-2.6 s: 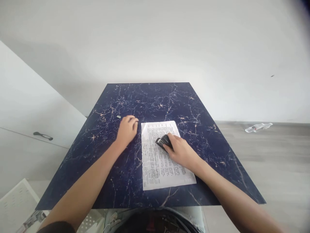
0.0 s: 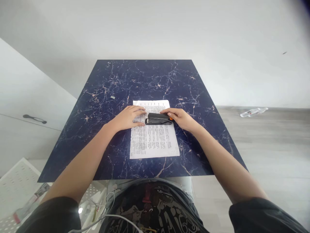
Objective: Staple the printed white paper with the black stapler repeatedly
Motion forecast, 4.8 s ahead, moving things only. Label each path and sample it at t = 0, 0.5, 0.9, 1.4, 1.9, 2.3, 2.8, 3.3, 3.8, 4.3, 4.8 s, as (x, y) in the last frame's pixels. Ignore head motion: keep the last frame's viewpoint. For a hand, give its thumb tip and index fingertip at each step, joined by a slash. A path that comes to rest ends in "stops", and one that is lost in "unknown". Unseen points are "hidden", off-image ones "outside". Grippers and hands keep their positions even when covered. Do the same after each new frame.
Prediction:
small strip of staples: (113, 97) (113, 97) (113, 97) (113, 97) (113, 97) (113, 97) (113, 98) (112, 98) (134, 108) (141, 109) hidden
left hand: (145, 125)/(148, 114) (145, 126)/(148, 114) (138, 105)/(142, 98) (146, 113)/(147, 112) (147, 113)/(147, 110) (150, 120)/(150, 114) (112, 101)/(116, 97) (113, 99)/(114, 99) (136, 107)/(135, 106) (141, 109)/(141, 110) (144, 118)/(145, 119)
right hand: (167, 113)/(160, 114) (169, 112)/(161, 113) (165, 117)/(159, 112) (168, 118)/(158, 113) (158, 119)/(159, 108) (161, 119)/(154, 117) (185, 96)/(185, 97) (174, 102)/(173, 105) (157, 119)/(155, 111) (160, 118)/(156, 111) (160, 119)/(155, 113)

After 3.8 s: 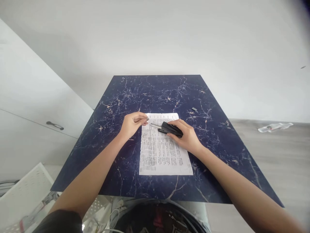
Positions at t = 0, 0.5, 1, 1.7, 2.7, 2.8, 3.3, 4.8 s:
black stapler: (170, 129) (171, 130) (171, 134) (171, 134) (216, 145) (223, 157) (201, 169) (188, 168)
small strip of staples: (147, 120) (154, 121) hidden hidden hidden hidden hidden hidden
left hand: (149, 120)/(148, 118) (154, 121)/(154, 122) (156, 131)/(157, 132) (153, 131)/(158, 131) (150, 130)/(138, 120) (149, 130)/(139, 123) stops
right hand: (170, 133)/(168, 124) (172, 131)/(168, 124) (173, 133)/(168, 127) (171, 134)/(167, 125) (212, 149)/(213, 141) (222, 161)/(222, 154) (196, 172)/(191, 165) (182, 165)/(180, 162)

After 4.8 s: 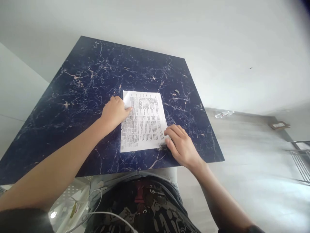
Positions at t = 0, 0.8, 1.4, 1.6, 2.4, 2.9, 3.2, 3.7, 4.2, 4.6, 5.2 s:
black stapler: (167, 142) (184, 153) (150, 115) (168, 119) (159, 120) (107, 111) (115, 116) (149, 120) (150, 104) (149, 107) (149, 107)
printed white paper: (143, 120) (143, 120) (143, 120) (166, 126) (153, 124) (100, 121) (108, 122) (143, 123) stops
left hand: (131, 108)/(122, 102) (130, 108)/(122, 104) (127, 99)/(122, 104) (127, 99)/(122, 103) (26, 67)/(23, 73) (15, 63)/(20, 66) (24, 64)/(21, 75) (133, 106)/(140, 102) (132, 103)/(137, 99) (132, 101)/(137, 98) (115, 81)/(128, 89)
right hand: (163, 138)/(161, 138) (179, 162)/(181, 136) (153, 120)/(150, 118) (169, 122)/(167, 120) (139, 99)/(147, 86) (82, 94)/(84, 77) (105, 103)/(90, 98) (143, 98)/(142, 105) (153, 107)/(149, 101) (159, 100)/(151, 97) (158, 104)/(154, 101)

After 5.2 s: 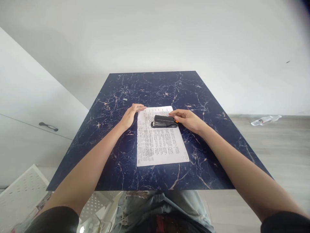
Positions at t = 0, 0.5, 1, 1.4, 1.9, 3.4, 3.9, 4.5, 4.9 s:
black stapler: (165, 122) (165, 120) (165, 114) (164, 123) stops
small strip of staples: (125, 99) (125, 99) (125, 99) (125, 99) hidden hidden (153, 119) (152, 117) hidden
left hand: (134, 103)/(144, 107) (138, 104)/(146, 108) (147, 112)/(151, 110) (149, 115)/(151, 112) (162, 128)/(160, 128) (128, 106)/(130, 107) (151, 120)/(151, 120) (149, 117)/(149, 117) (150, 121)/(150, 121)
right hand: (173, 118)/(169, 116) (170, 122)/(164, 119) (174, 122)/(163, 120) (166, 126)/(167, 118) (165, 133)/(162, 131) (197, 103)/(194, 103) (193, 104)/(191, 105) stops

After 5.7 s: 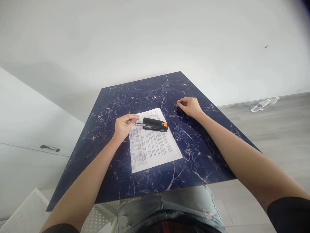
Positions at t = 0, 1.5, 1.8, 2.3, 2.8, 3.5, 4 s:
black stapler: (155, 125) (155, 125) (155, 125) (153, 125) (155, 124) (174, 122) (174, 131)
left hand: (137, 118)/(138, 118) (141, 126)/(142, 123) (141, 127)/(142, 124) (142, 126)/(144, 123) (143, 124)/(142, 118) (130, 120)/(131, 113) (130, 119)/(132, 115)
right hand: (179, 104)/(177, 105) (178, 105)/(177, 106) (179, 104)/(177, 106) (153, 130)/(151, 124) (155, 127)/(154, 123) (171, 128)/(169, 125) (171, 139)/(165, 137)

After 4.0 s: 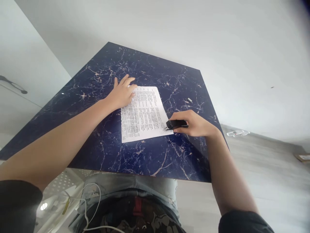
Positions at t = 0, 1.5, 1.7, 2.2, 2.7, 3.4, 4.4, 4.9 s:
black stapler: (177, 125) (158, 121) (172, 123) (176, 113) (149, 110) (195, 136) (121, 117) (155, 129)
printed white paper: (145, 114) (145, 114) (145, 114) (145, 114) (145, 114) (186, 131) (110, 116) (144, 124)
small strip of staples: (190, 100) (190, 100) (190, 100) (190, 100) (190, 100) hidden (113, 80) (114, 78)
left hand: (134, 94)/(137, 90) (155, 123)/(163, 119) (155, 123)/(164, 118) (122, 74)/(127, 81) (115, 76)/(119, 82) (114, 75)/(118, 81) (50, 58)/(50, 69) (77, 57)/(71, 68)
right hand: (173, 131)/(168, 126) (156, 123)/(158, 125) (168, 115)/(176, 126) (170, 115)/(167, 106) (151, 115)/(149, 113) (183, 105)/(183, 97) (99, 95)/(94, 86) (138, 111)/(130, 102)

